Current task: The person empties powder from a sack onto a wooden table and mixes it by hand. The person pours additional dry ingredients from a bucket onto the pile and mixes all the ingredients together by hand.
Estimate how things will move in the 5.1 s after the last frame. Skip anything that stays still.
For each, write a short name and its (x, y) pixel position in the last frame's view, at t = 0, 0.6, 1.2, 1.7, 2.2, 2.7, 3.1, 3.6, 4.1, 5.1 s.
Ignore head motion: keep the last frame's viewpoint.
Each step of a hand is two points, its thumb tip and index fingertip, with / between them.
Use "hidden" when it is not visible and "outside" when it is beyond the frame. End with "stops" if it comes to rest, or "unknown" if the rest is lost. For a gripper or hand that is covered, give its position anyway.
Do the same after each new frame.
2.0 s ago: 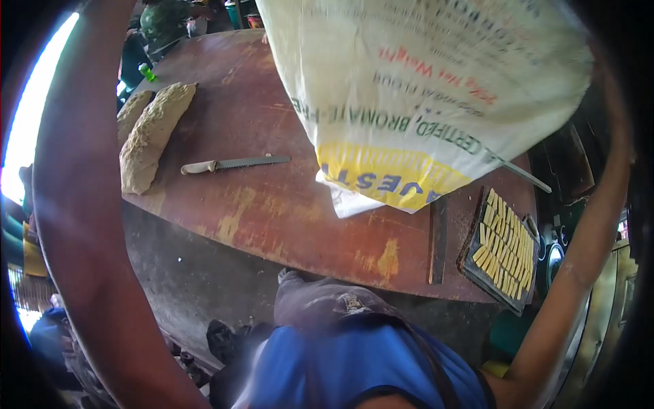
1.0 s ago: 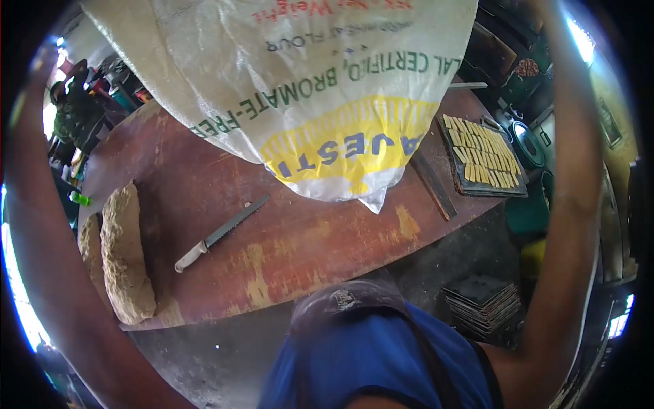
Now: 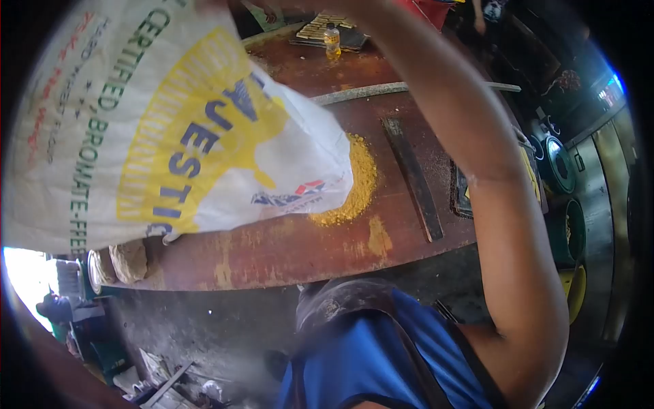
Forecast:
white and yellow flour sack: (169, 138) (149, 165) (115, 184) (170, 207) (172, 215) (114, 238) (134, 319) (215, 353) (259, 293) hidden
pile of yellow powder: (356, 182) (356, 182) (356, 182) (356, 182) (297, 178) (299, 187) (309, 172) stops
left hand: (67, 191)/(68, 182) (79, 230)/(82, 218) (97, 276)/(99, 266) (127, 304)/(128, 297) (152, 298)/(157, 286) (70, 298)/(64, 284) (170, 364)/(162, 357) (249, 370)/(250, 364) (294, 298)/(294, 293) (307, 274)/(303, 264)
right hand: (214, 7)/outside (252, 183)/(245, 148) (147, 129)/(145, 107) (190, 141)/(195, 136) (293, 168)/(290, 164) (268, 171)/(252, 147) (167, 252)/(156, 241) (223, 364)/(218, 361) (295, 287)/(294, 269) (324, 300)/(318, 290)

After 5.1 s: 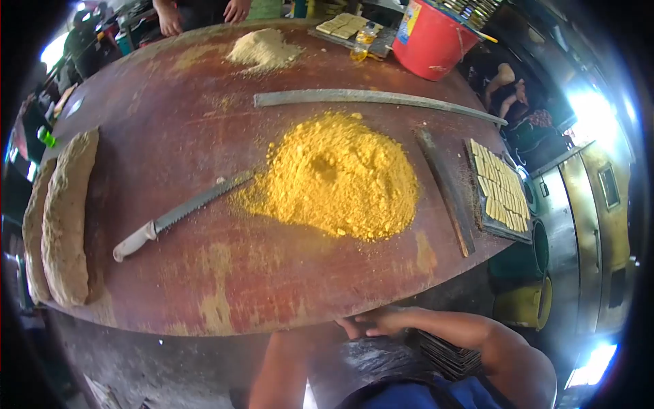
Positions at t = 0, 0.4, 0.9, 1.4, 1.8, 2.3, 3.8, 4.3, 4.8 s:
left hand: (311, 303)/(304, 291) (310, 351)/(305, 338) (323, 163)/(288, 158) (340, 161)/(318, 158) (331, 177)/(307, 156) (350, 162)/(339, 156) (339, 156)/(339, 174) (353, 158)/(329, 152) (335, 165)/(306, 166)
right hand: (368, 334)/(354, 323) (418, 177)/(419, 157) (376, 130)/(366, 122) (361, 148)/(355, 145) (377, 146)/(378, 141) (387, 149)/(387, 145) (360, 162)/(368, 177) (373, 153)/(367, 136) (334, 111)/(332, 106)

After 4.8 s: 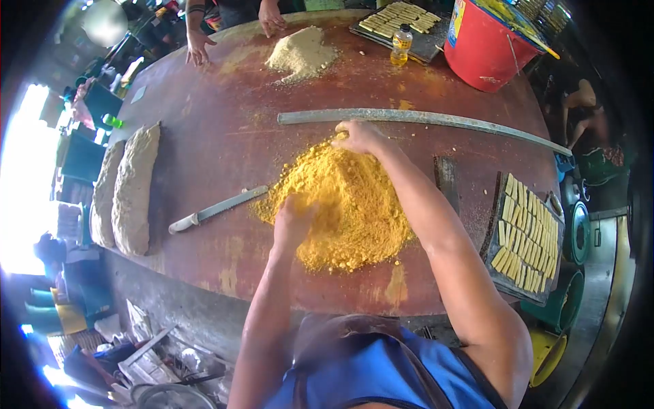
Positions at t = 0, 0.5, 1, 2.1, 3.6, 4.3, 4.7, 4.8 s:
pile of yellow powder: (342, 207) (336, 212) (334, 213) (337, 215) (336, 215) (329, 218) stops
left hand: (315, 203)/(298, 196) (320, 177)/(315, 178) (303, 208)/(295, 198) (307, 209)/(308, 203) (272, 219)/(266, 210) (325, 228)/(326, 211) (314, 212)/(309, 209) (312, 211)/(308, 206)
right hand: (332, 146)/(337, 135) (340, 173)/(349, 166) (388, 225)/(412, 214) (355, 178)/(349, 166) (341, 188)/(341, 182) (361, 216)/(373, 201) (360, 205)/(358, 193) (353, 201)/(350, 191)

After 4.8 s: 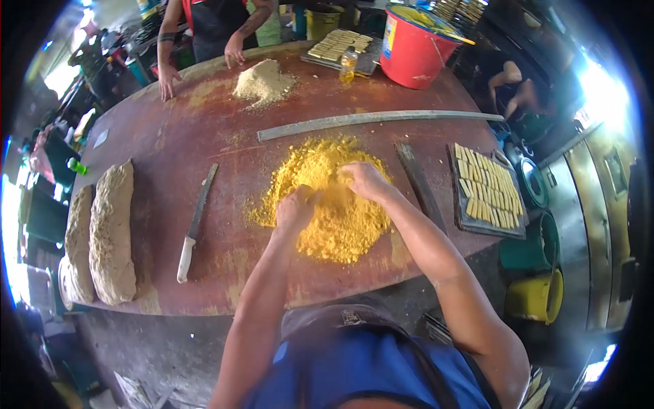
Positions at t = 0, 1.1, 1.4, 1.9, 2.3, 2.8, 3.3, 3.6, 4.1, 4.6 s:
pile of yellow powder: (327, 200) (337, 197) (334, 200) (328, 200) (345, 202) (343, 201) (327, 200) (323, 200) (328, 196) (329, 198)
left hand: (317, 194)/(309, 194) (321, 167)/(313, 161) (324, 169)/(321, 169) (317, 212)/(300, 211) (344, 186)/(317, 177) (317, 193)/(304, 199) (326, 220)/(322, 216) (318, 214)/(315, 214) (321, 222)/(308, 218) (298, 221)/(289, 216)
right hand: (348, 179)/(343, 172) (342, 160)/(337, 156) (355, 166)/(353, 157) (368, 206)/(385, 198) (362, 178)/(352, 163) (359, 171)/(361, 172) (355, 203)/(361, 195) (351, 190)/(361, 185) (323, 155)/(338, 152) (303, 175)/(301, 170)

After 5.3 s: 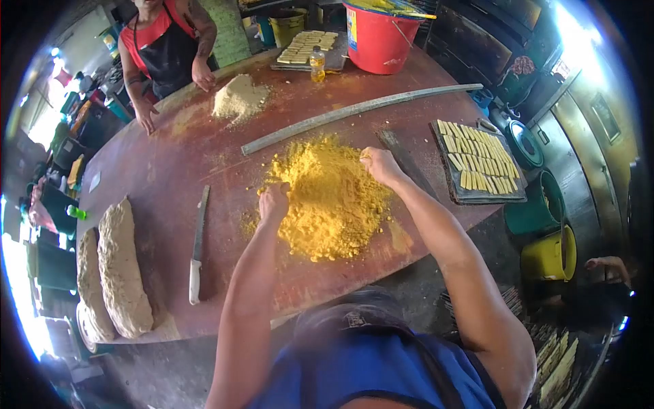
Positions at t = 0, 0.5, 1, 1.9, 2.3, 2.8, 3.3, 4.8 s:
left hand: (286, 184)/(285, 185) (289, 203)/(285, 207) (313, 180)/(304, 191) (329, 212)/(325, 206) (303, 200)/(299, 204) (294, 214)/(293, 215) (309, 199)/(305, 196) (304, 223)/(296, 222)
right hand: (360, 158)/(362, 157) (354, 166)/(359, 159) (333, 158)/(318, 149) (355, 188)/(349, 175) (325, 171)/(327, 167) (341, 179)/(334, 166) (345, 172)/(346, 176) (302, 167)/(302, 164)

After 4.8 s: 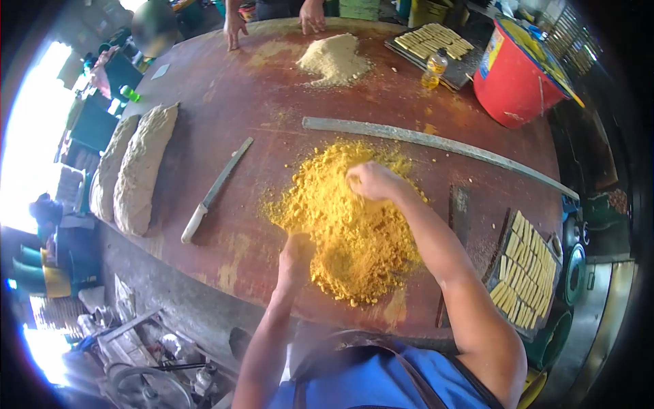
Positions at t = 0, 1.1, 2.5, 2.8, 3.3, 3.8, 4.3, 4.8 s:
pile of yellow powder: (347, 221) (335, 233) (349, 223) (340, 240) (341, 229) (352, 231) (352, 234) (339, 237)
left hand: (312, 246)/(307, 238) (317, 230)/(314, 225) (323, 242)/(307, 233) (340, 219)/(332, 201) (323, 257)/(311, 236) (327, 224)/(312, 200) (344, 201)/(335, 195) (298, 227)/(292, 215)
right hand: (350, 180)/(354, 175) (368, 203)/(385, 213) (389, 202)/(396, 200) (380, 211)/(388, 190) (349, 278)/(396, 264) (391, 210)/(399, 192) (367, 204)/(371, 178) (399, 265)/(416, 257)

